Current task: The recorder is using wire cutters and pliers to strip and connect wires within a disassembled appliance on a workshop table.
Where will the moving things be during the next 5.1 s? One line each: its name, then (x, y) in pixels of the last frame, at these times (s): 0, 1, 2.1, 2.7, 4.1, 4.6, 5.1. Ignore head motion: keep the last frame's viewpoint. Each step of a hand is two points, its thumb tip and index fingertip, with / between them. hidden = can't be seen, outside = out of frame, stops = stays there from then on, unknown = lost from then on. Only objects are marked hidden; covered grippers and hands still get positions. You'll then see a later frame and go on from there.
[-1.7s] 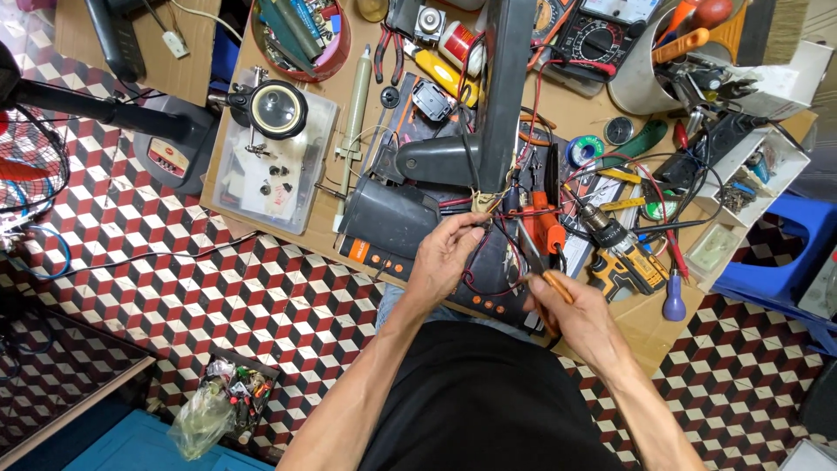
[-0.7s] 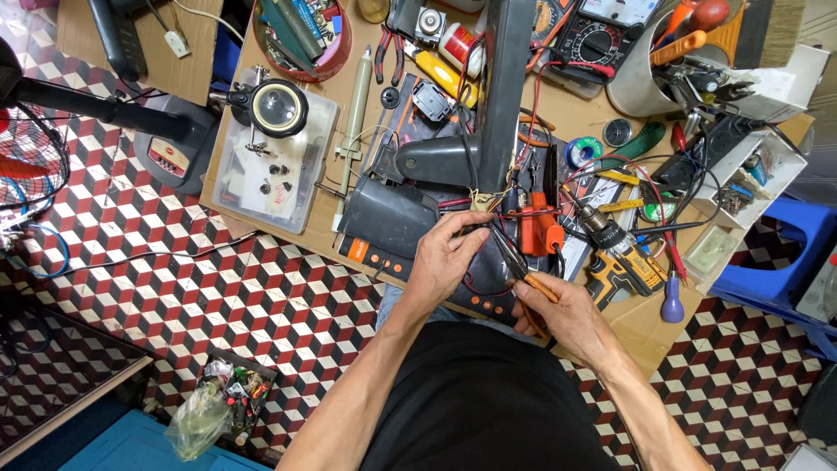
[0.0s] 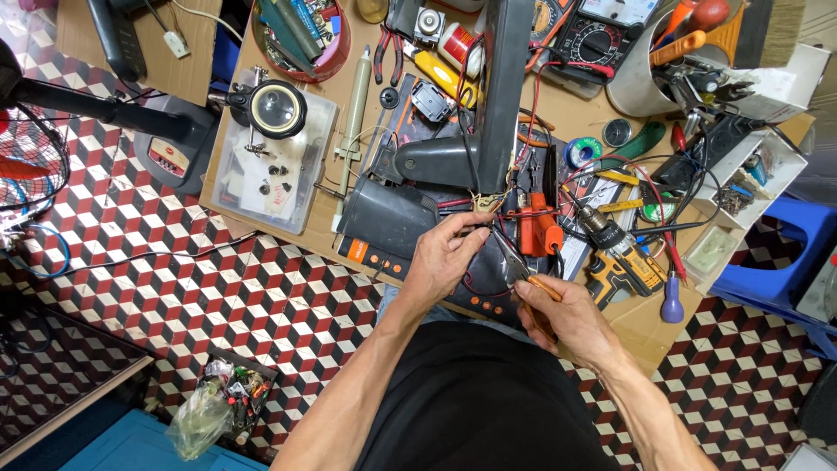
orange-handled long-nose pliers: (528, 279) (539, 291) (541, 290) (538, 288) (541, 283) (552, 225) (541, 213)
small black rotary switch with wires: (472, 232) (482, 254) (480, 256) (476, 259) (492, 238) stops
left hand: (484, 233)/(492, 217) (484, 262)/(498, 245) (490, 272)/(500, 246) (488, 267)/(496, 247) (499, 249)/(503, 231) (493, 235)/(501, 223) (493, 227)/(501, 214)
right hand: (521, 285)/(516, 306) (539, 296)/(551, 323) (545, 298)/(558, 323) (542, 295)/(553, 320) (541, 291)/(525, 304) (531, 236)/(524, 224) (514, 227)/(511, 209)

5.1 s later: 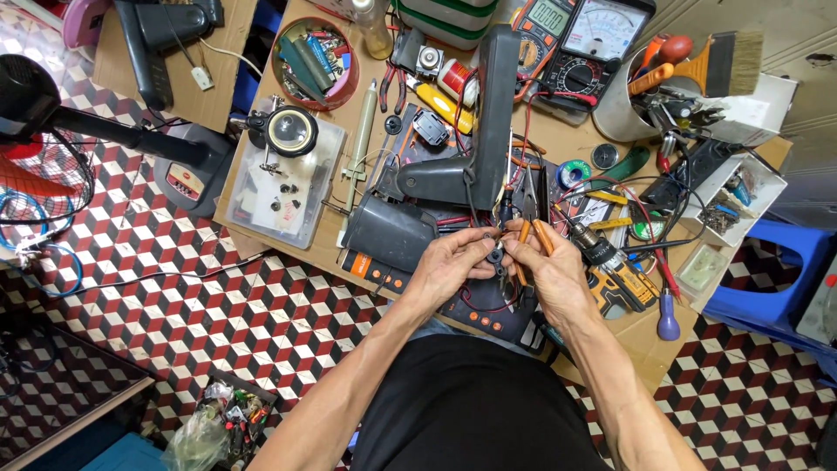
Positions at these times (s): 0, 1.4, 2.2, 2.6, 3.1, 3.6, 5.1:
orange-handled long-nose pliers: (532, 229) (526, 224) (519, 230) (518, 229) (520, 228) (532, 226) (549, 226)
small black rotary switch with wires: (494, 253) (484, 250) (490, 239) (493, 236) (492, 233) (493, 238) (493, 246)
left hand: (489, 241)/(496, 232) (491, 261)/(488, 234) (483, 249)/(482, 235) (487, 248)/(487, 231) (485, 244)/(485, 230) (489, 251)/(489, 234) (496, 248)/(497, 238)
right hand: (508, 241)/(506, 226) (507, 235)/(508, 224) (506, 237)/(501, 228) (509, 232)/(503, 227) (507, 235)/(502, 225) (510, 237)/(509, 225) (517, 242)/(525, 227)

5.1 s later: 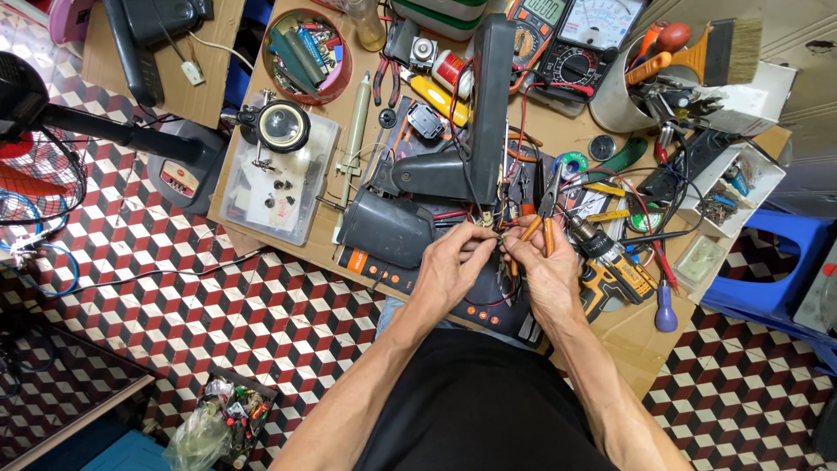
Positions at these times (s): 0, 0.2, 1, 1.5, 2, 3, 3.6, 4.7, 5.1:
orange-handled long-nose pliers: (543, 221) (544, 220) (543, 222) (546, 220) (543, 219) (543, 225) (527, 286) (518, 271) (520, 270)
small black rotary switch with wires: (487, 242) (489, 243) (486, 245) (490, 238) (488, 239) (490, 239) (467, 233) stops
left hand: (490, 244)/(491, 234) (493, 242)/(495, 230) (495, 244)/(493, 229) (500, 244)/(493, 223) (498, 250)/(494, 233) (491, 245)/(491, 228) (475, 239)/(479, 223) stops
right hand: (511, 237)/(518, 222) (511, 238)/(520, 221) (511, 240)/(518, 226) (514, 237)/(521, 225) (513, 236)/(520, 224) (523, 236)/(519, 227) (528, 282)/(514, 296) (524, 269)/(509, 289) (527, 267)/(513, 284)

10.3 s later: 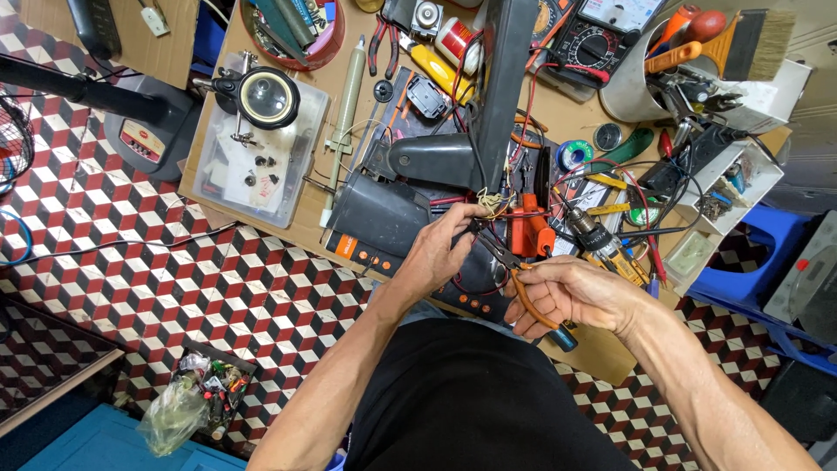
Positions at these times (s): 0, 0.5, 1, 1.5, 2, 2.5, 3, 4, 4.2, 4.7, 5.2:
right hand: (527, 270)/(514, 293) (529, 267)/(519, 287) (525, 268)/(521, 292) (519, 271)/(531, 297) (522, 272)/(519, 300) (527, 276)/(518, 302) (530, 275)/(520, 299) (526, 277)/(509, 297) stops

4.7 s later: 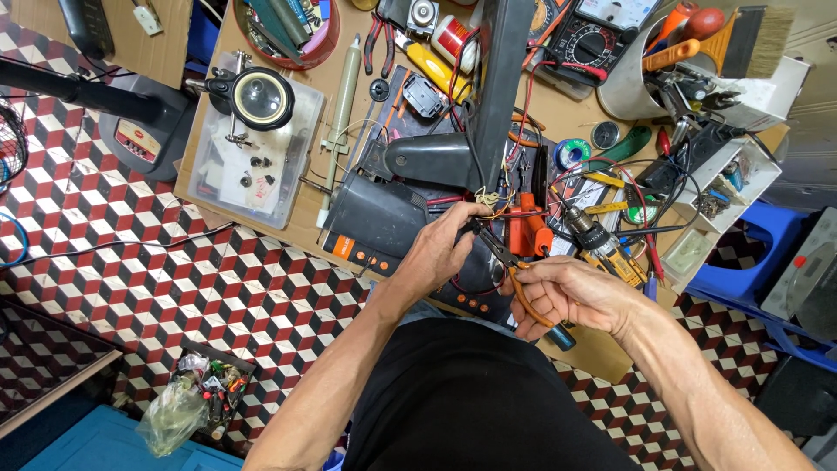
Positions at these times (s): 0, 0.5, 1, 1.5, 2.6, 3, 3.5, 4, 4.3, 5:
orange-handled long-nose pliers: (517, 270) (516, 268) (515, 268) (514, 270) (539, 222) (525, 215) (519, 218) (521, 223) stops
small black rotary switch with wires: (471, 226) (470, 225) (471, 225) (471, 224) (495, 228) (495, 223) stops
left hand: (471, 235)/(485, 209) (470, 233)/(482, 207) (469, 234)/(483, 207) (469, 232)/(483, 206) (494, 238)/(494, 218) (486, 213)/(489, 205) (479, 201)/(487, 201) stops
right hand: (525, 272)/(508, 293) (525, 267)/(510, 291) (518, 266)/(514, 293) (520, 269)/(506, 290) (516, 231)/(512, 225) (502, 231)/(504, 207) (487, 240)/(496, 210) (489, 250)/(501, 234) (491, 247)/(507, 232) (492, 244)/(513, 217)

